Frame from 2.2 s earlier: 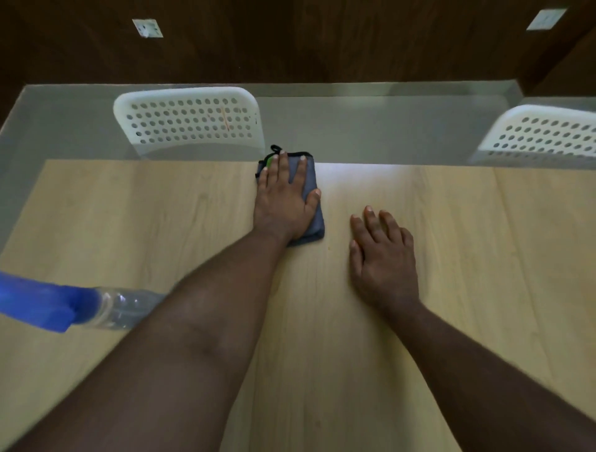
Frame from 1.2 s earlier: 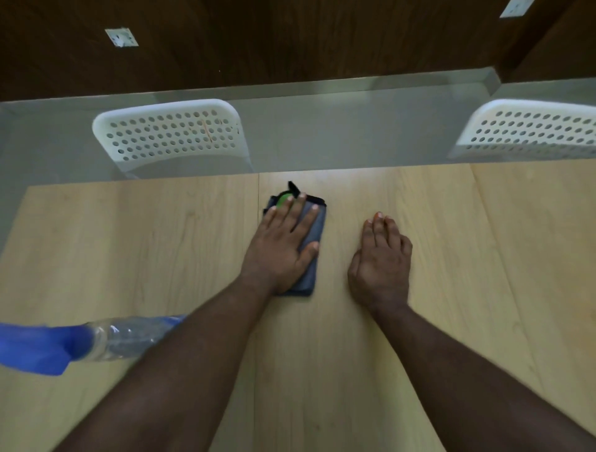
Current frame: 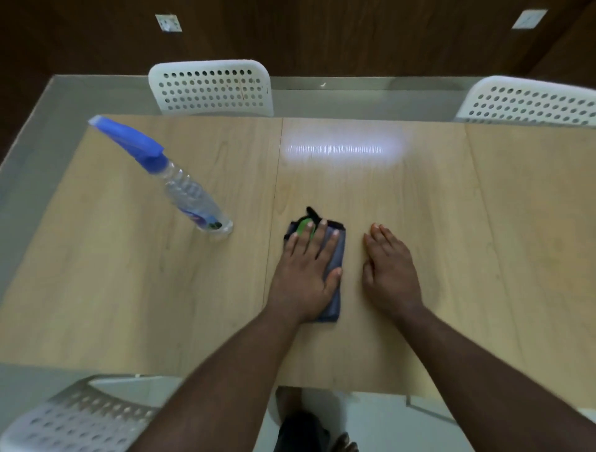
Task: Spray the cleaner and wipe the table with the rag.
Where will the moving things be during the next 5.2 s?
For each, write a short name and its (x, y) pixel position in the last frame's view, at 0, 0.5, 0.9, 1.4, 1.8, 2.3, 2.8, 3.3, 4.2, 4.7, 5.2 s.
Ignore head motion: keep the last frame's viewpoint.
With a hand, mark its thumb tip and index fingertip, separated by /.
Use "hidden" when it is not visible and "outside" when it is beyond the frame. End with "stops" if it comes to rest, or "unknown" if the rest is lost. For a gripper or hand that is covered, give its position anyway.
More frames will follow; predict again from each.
grey and green rag: (313, 270) (306, 286) (286, 343) (306, 244) (316, 184) (372, 170) (379, 154) (349, 209) (373, 344) (364, 284) (384, 196)
left hand: (338, 267)/(331, 229) (330, 281)/(316, 243) (310, 337)/(300, 296) (329, 237)/(316, 204) (336, 176)/(324, 150) (394, 165)/(388, 139) (402, 150)/(397, 125) (372, 202)/(359, 173) (397, 340)/(385, 297) (389, 278)/(375, 241) (408, 190)/(395, 162)
right hand: (367, 262)/(367, 236) (373, 275)/(376, 246) (376, 277)/(377, 249) (379, 244)/(376, 224) (391, 190)/(391, 173) (402, 188)/(407, 173) (420, 185)/(426, 167) (427, 264)/(422, 238) (432, 270)/(428, 244) (430, 267)/(427, 242) (469, 205)/(465, 192)

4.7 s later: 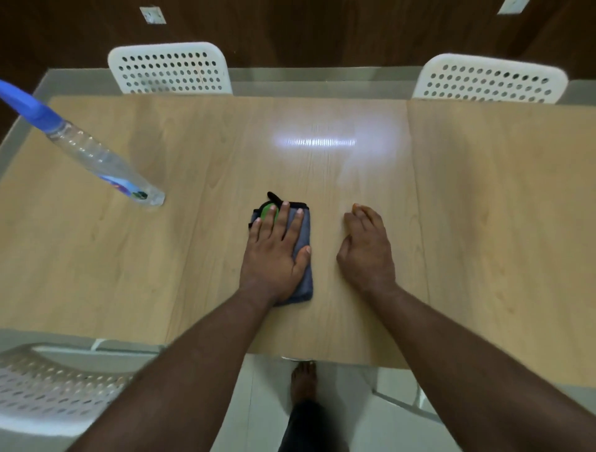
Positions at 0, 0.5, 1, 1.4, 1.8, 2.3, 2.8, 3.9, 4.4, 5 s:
grey and green rag: (281, 252) (314, 170) (373, 154) (377, 124) (373, 178) (375, 251) (326, 293) (401, 284) (399, 312) (393, 275)
left hand: (305, 245)/(296, 210) (336, 163)/(327, 137) (397, 148)/(392, 121) (399, 116)/(391, 96) (397, 177)/(398, 147) (401, 250)/(399, 212) (349, 283)/(325, 250) (431, 279)/(417, 238) (430, 308)/(418, 263) (224, 275)/(203, 243)
right hand: (350, 236)/(350, 213) (397, 178)/(398, 167) (409, 169)/(412, 162) (415, 169)/(420, 158) (431, 166)/(435, 153) (423, 213)/(427, 187) (438, 278)/(439, 247) (448, 273)/(442, 247) (445, 272)/(442, 249) (251, 246)/(254, 223)

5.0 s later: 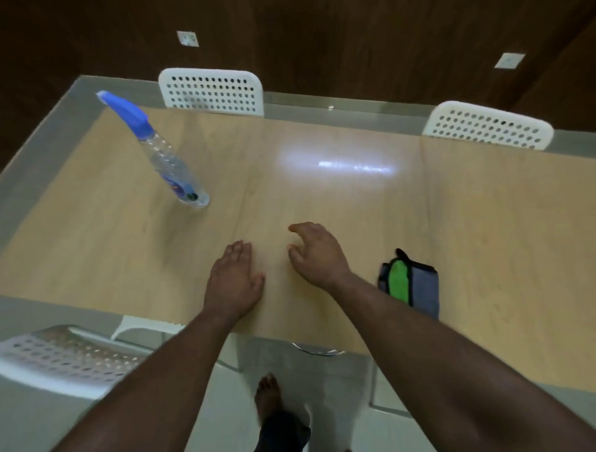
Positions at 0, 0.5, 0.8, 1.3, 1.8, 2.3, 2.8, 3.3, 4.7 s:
clear spray bottle with blue nozzle: (162, 157) (162, 157) (169, 158) (204, 177) (395, 216) (558, 244) (561, 217) (539, 195) outside
left hand: (262, 271)/(245, 242) (206, 257)/(173, 223) (206, 258)/(172, 222) (207, 257)/(188, 230) (350, 278)/(330, 235) (472, 286)/(452, 239) (476, 252)/(464, 207) (467, 215)/(454, 178) (548, 229)/(531, 181)
right hand: (291, 247)/(293, 228) (179, 205)/(201, 172) (161, 183)/(174, 165) (197, 198)/(205, 189) (383, 240)/(391, 230) (539, 260)/(555, 250) (539, 226)/(558, 225) (524, 165)/(529, 152) (585, 164)/(578, 168)

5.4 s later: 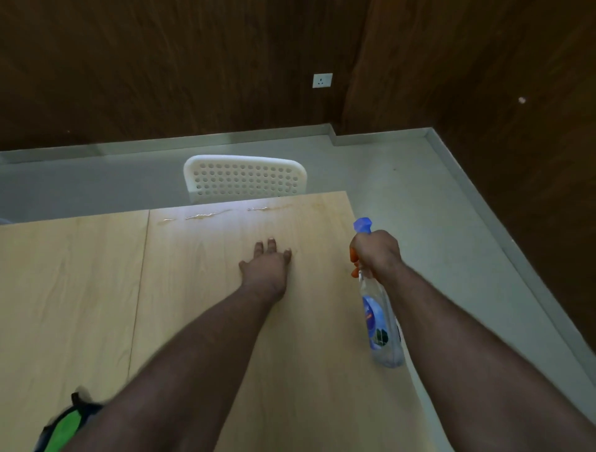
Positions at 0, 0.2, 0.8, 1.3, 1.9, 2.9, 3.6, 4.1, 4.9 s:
clear spray bottle with blue nozzle: (375, 298) (399, 341) outside outside outside (186, 369) (279, 310) (266, 363) outside
left hand: (273, 268)/(289, 247) (289, 288)/(295, 265) (370, 450)/(343, 370) outside/(337, 419) outside/(200, 430) (177, 372)/(148, 302) (241, 335)/(225, 270) (235, 358)/(202, 294) (263, 434)/(226, 349)
right hand: (357, 258)/(358, 257) (378, 296)/(374, 294) outside/(421, 444) outside outside (156, 320)/(158, 328) (263, 259)/(266, 264) (242, 312)/(242, 318) (313, 386)/(314, 381)

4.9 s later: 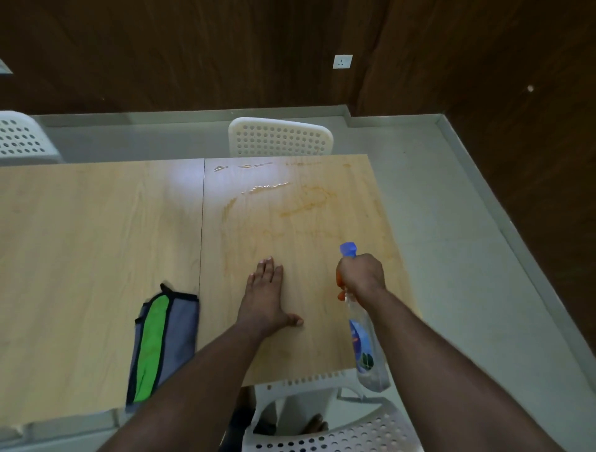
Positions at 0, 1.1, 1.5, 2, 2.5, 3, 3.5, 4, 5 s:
grey and green rag: (163, 345) (163, 345) (163, 345) (163, 345) (196, 335) (205, 340) (206, 339) (186, 337) (195, 327)
clear spray bottle with blue nozzle: (360, 322) (396, 380) (382, 353) (322, 343) (182, 269) (113, 238) (116, 240) stops
left hand: (303, 316)/(275, 259) (335, 358)/(309, 296) (321, 354)/(298, 292) (262, 335)/(239, 285) (176, 345)/(161, 300) (168, 338)/(158, 291) (170, 334)/(165, 300) (180, 338)/(175, 308) (203, 323)/(197, 293)
right hand: (344, 279)/(344, 278) (390, 328)/(382, 330) (376, 309)/(368, 314) (304, 303)/(299, 304) (164, 251)/(153, 242) (104, 228)/(86, 216) (106, 246)/(93, 217) (213, 297)/(203, 274) (228, 293)/(218, 271)

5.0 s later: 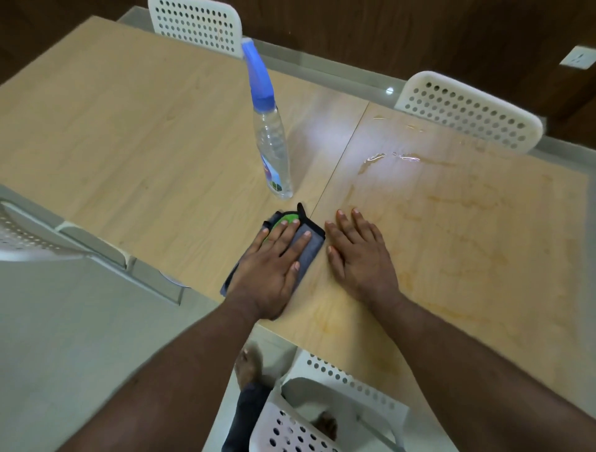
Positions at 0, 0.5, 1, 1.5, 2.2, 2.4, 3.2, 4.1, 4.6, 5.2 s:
grey and green rag: (274, 263) (277, 286) (295, 326) (297, 321) (282, 319) (316, 338) (331, 347) (381, 373) (510, 445) (504, 444)
left hand: (296, 260)/(305, 228) (296, 275)/(286, 243) (315, 321)/(289, 292) (316, 312)/(279, 299) (294, 305)/(256, 299) (327, 324)/(289, 317) (347, 338)/(306, 331) (407, 370)/(365, 366) (547, 443)/(501, 441) (538, 442)/(492, 441)
right hand: (333, 246)/(333, 219) (329, 253)/(328, 224) (324, 260)/(320, 231) (319, 278)/(303, 252) (320, 278)/(302, 253) (319, 279)/(302, 255) (320, 283)/(303, 259) (449, 355)/(411, 332) (454, 357)/(418, 334) (455, 357)/(418, 334)

